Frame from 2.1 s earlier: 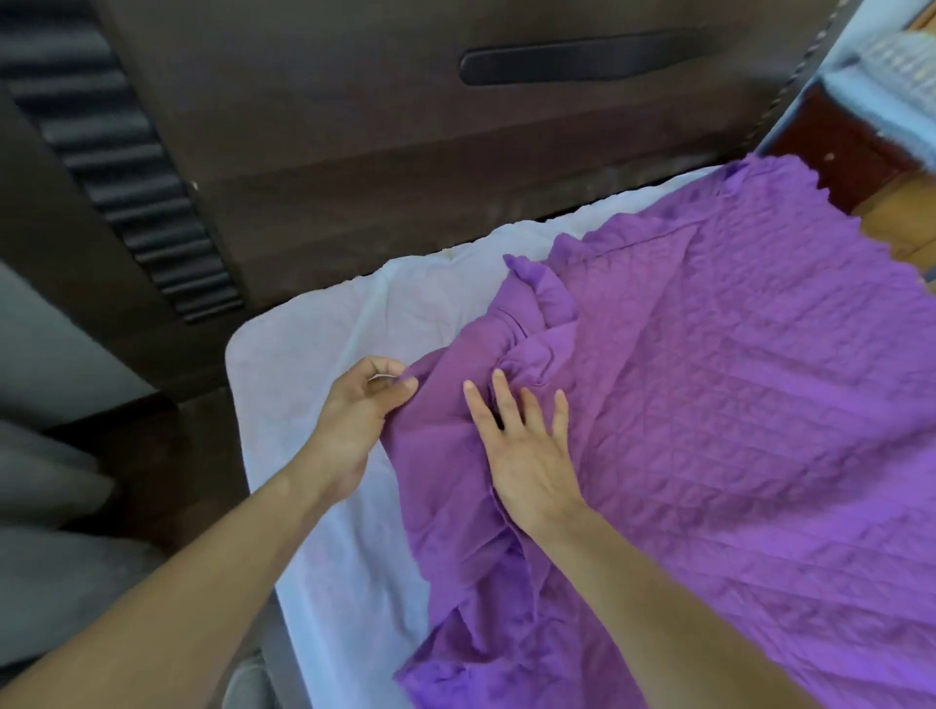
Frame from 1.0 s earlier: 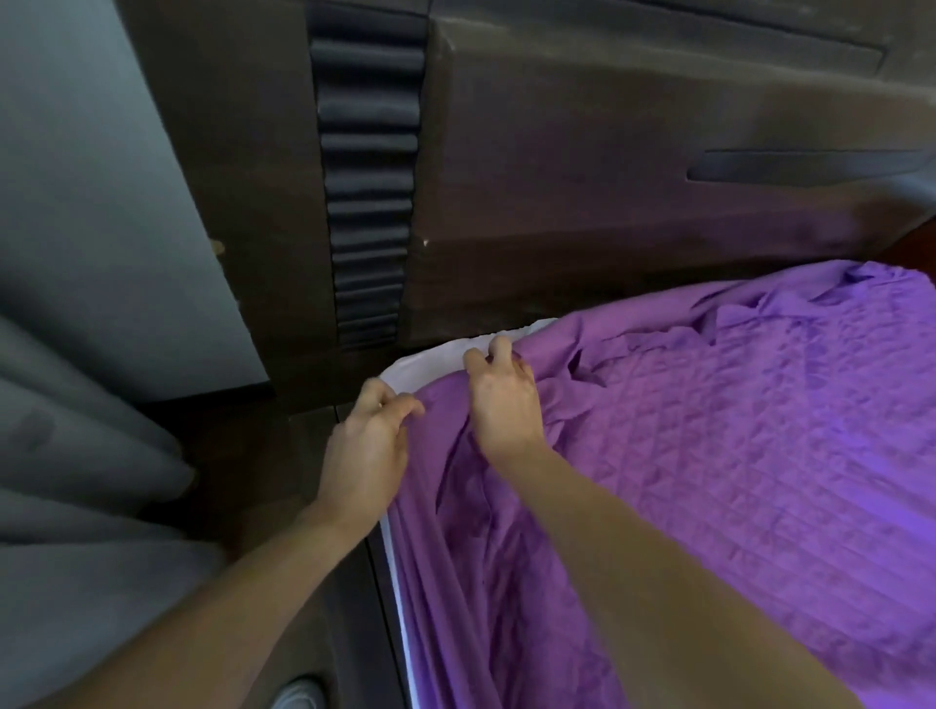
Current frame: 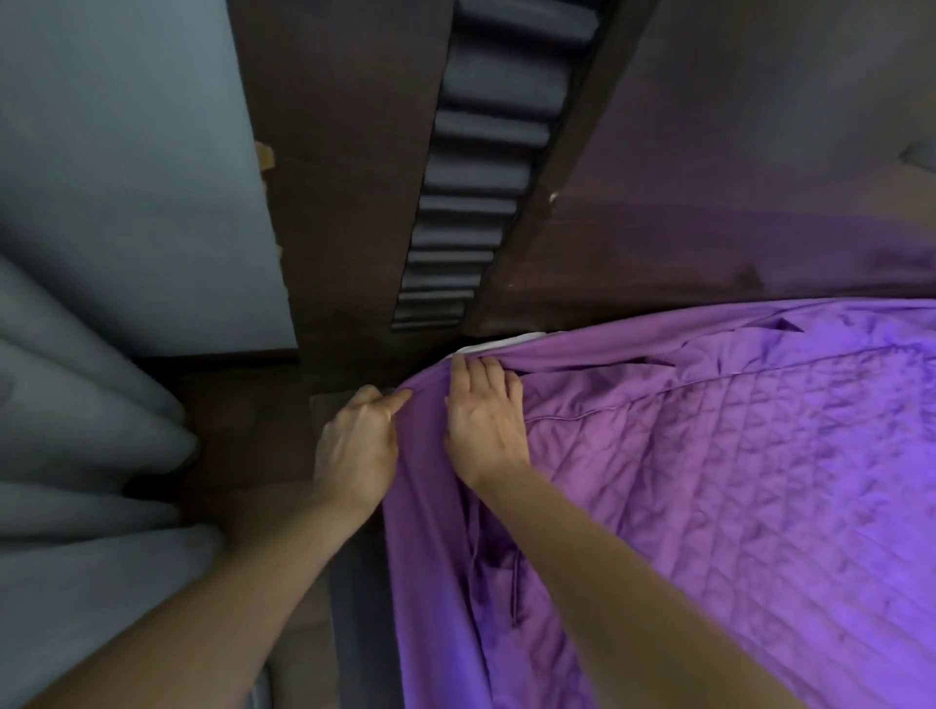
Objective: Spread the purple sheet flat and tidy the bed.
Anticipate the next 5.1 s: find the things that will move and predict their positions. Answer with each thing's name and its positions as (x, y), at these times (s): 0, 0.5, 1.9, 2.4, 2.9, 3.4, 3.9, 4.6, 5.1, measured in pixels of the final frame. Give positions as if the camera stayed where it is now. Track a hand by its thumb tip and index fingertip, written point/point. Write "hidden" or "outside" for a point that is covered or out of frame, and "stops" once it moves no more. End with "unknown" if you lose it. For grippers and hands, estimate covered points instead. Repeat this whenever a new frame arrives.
purple quilted sheet: (746, 526) (690, 498) (588, 605) (583, 454) (605, 468) (579, 467) (578, 465) (589, 479) (664, 566)
left hand: (388, 407)/(410, 376) (385, 411)/(401, 370) (392, 489)/(387, 480) (354, 474)/(373, 474) (350, 486)/(372, 474) (368, 507)/(372, 467) (364, 518)/(364, 487) (378, 515)/(388, 490) (436, 393)/(428, 390)
right hand: (455, 413)/(462, 369) (431, 391)/(436, 356) (410, 444)/(404, 418) (395, 455)/(388, 413) (388, 465)/(382, 427) (382, 467)/(376, 433) (373, 472)/(370, 437) (369, 471)/(375, 444) (430, 536)/(461, 482)

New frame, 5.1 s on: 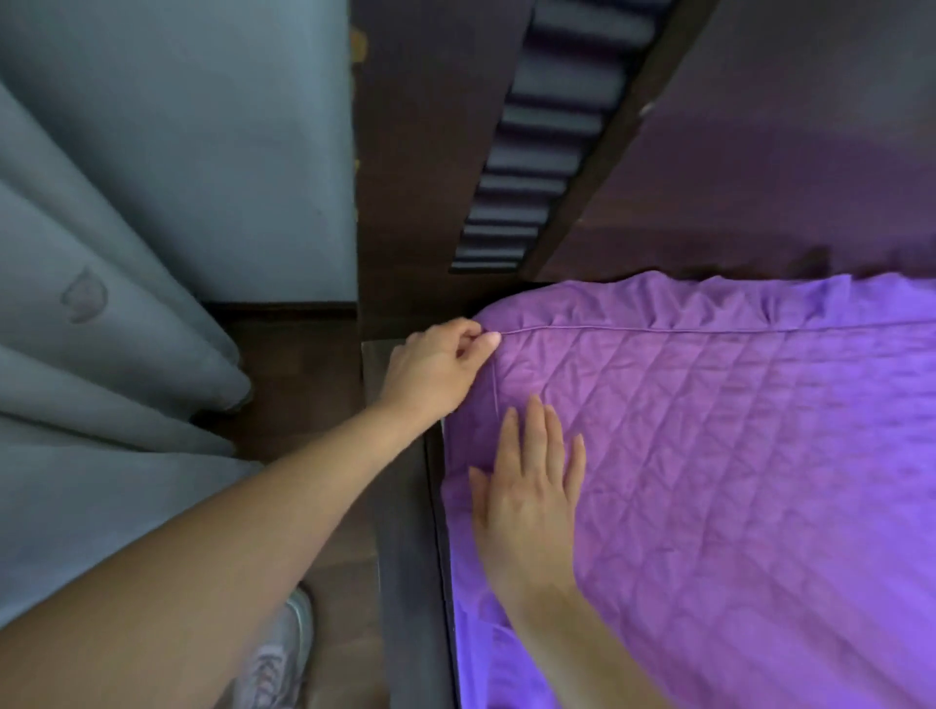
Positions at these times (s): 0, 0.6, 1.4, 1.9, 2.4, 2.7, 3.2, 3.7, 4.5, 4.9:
purple quilted sheet: (731, 512) (812, 537) outside outside outside outside outside outside outside outside
left hand: (495, 329)/(485, 330) (463, 303)/(452, 300) (605, 505)/(625, 453) outside/(684, 663) outside outside outside outside outside outside
right hand: (485, 469)/(515, 422) (504, 482)/(491, 473) (580, 685)/(601, 600) outside outside outside outside outside outside outside

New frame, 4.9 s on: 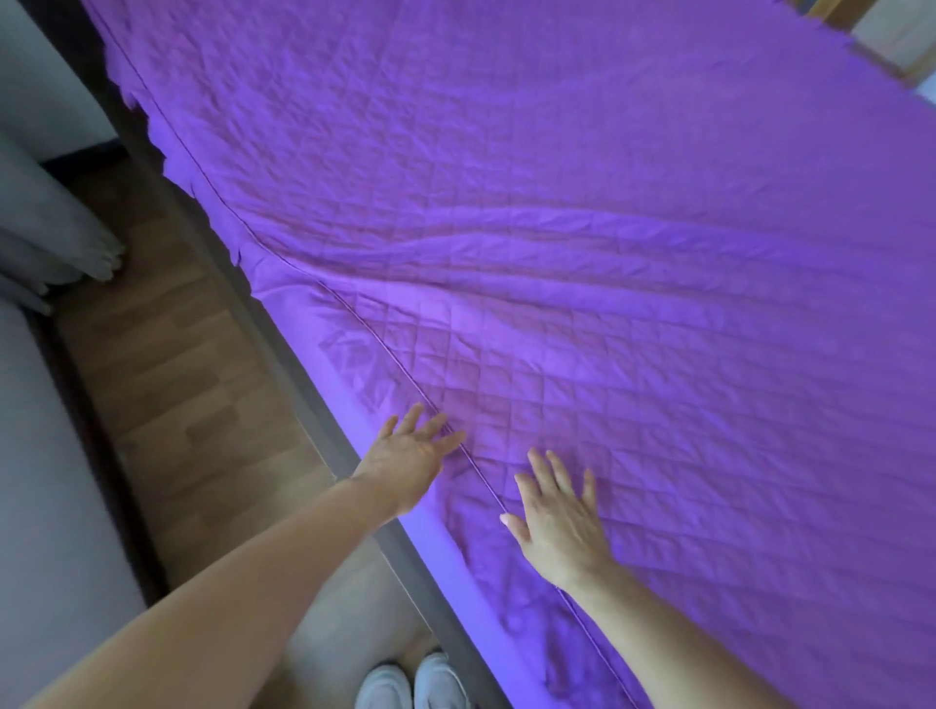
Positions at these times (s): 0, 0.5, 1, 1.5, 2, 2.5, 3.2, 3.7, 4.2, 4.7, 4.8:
purple quilted sheet: (600, 234) (644, 316) (659, 360) (669, 365) (727, 387) (837, 490) (904, 587) outside outside outside outside
left hand: (435, 457)/(463, 421) (458, 527)/(469, 503) (507, 551)/(488, 549) (477, 580)/(477, 572) (525, 636)/(549, 597) outside outside outside outside outside outside
right hand: (511, 530)/(531, 490) (557, 594)/(558, 582) (571, 614)/(573, 598) (533, 692)/(539, 680) outside/(636, 678) outside outside outside outside outside outside

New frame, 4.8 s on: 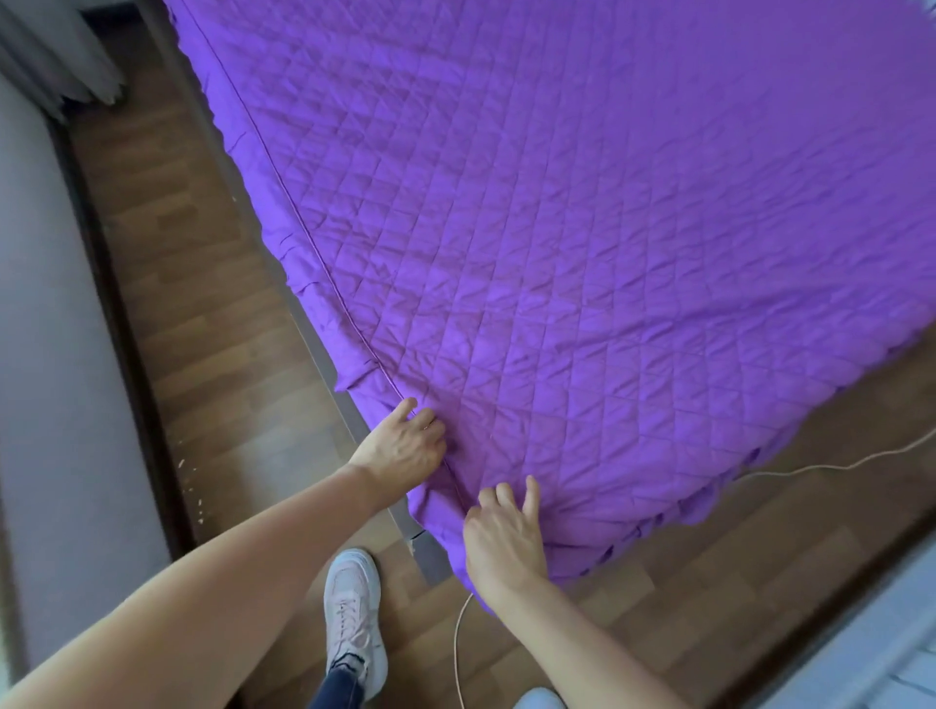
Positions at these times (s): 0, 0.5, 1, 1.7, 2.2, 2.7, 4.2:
purple quilted sheet: (570, 161) (553, 176) (521, 172) (491, 221) (470, 361) (420, 434) (411, 400)
left hand: (404, 454)/(404, 463) (425, 436)/(435, 418) (457, 439)/(464, 395) (446, 442)/(460, 414) (435, 457)/(460, 421) (403, 499)/(411, 472) (374, 516)/(388, 513)
right hand: (483, 552)/(481, 540) (462, 506)/(470, 465) (485, 493)/(497, 451) (477, 492)/(491, 453) (473, 508)/(480, 445) (464, 554)/(474, 502) (450, 549)/(448, 545)

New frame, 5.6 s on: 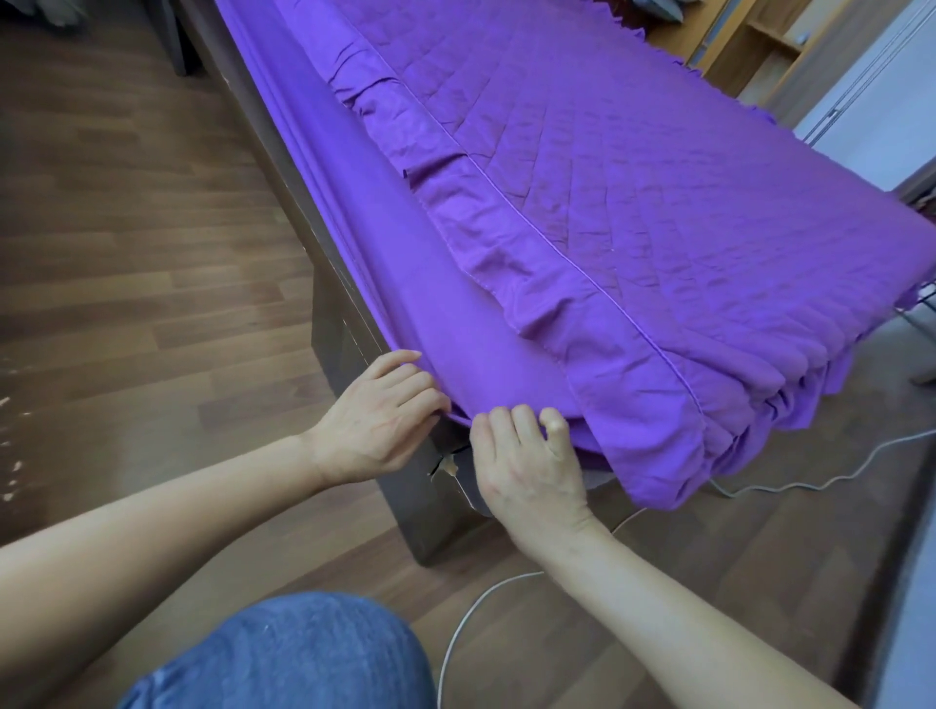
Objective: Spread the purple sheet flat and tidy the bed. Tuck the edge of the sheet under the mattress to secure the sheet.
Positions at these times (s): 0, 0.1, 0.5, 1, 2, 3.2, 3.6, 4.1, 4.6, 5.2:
purple quilted sheet: (585, 161) (591, 161) (592, 164) (591, 162) (578, 72) (718, 92) (718, 44) (549, 92) stops
left hand: (435, 400)/(439, 400) (432, 410)/(438, 410) (421, 416)/(430, 416) (461, 446)/(454, 432) (447, 238)/(487, 230) (696, 258)/(695, 228) (655, 220)/(638, 190) (648, 217)/(637, 188) (789, 129)/(727, 138) unknown
right hand: (503, 419)/(498, 419) (479, 429)/(473, 412) (510, 427)/(498, 446) (564, 535)/(573, 522) unknown

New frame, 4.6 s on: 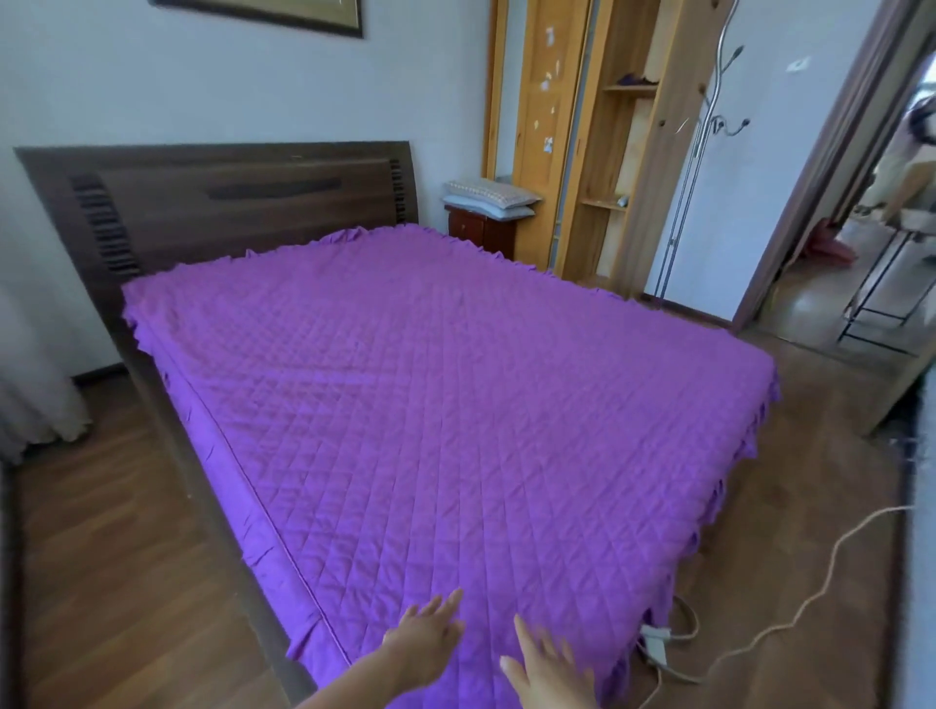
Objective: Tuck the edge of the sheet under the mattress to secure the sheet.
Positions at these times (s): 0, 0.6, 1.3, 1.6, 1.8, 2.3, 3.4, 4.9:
left hand: (461, 619)/(454, 587) (415, 399)/(408, 381) (306, 352)/(320, 363) (248, 347)/(272, 352) (235, 352)/(263, 355) (259, 359)/(290, 361) (759, 367)/(728, 366) (896, 274)/(874, 285)
right hand: (491, 653)/(517, 610) (515, 426)/(530, 396) (420, 415)/(451, 396) (363, 383)/(406, 374) (357, 361)/(405, 356) (386, 360)/(438, 358) (900, 375)/(887, 379) outside

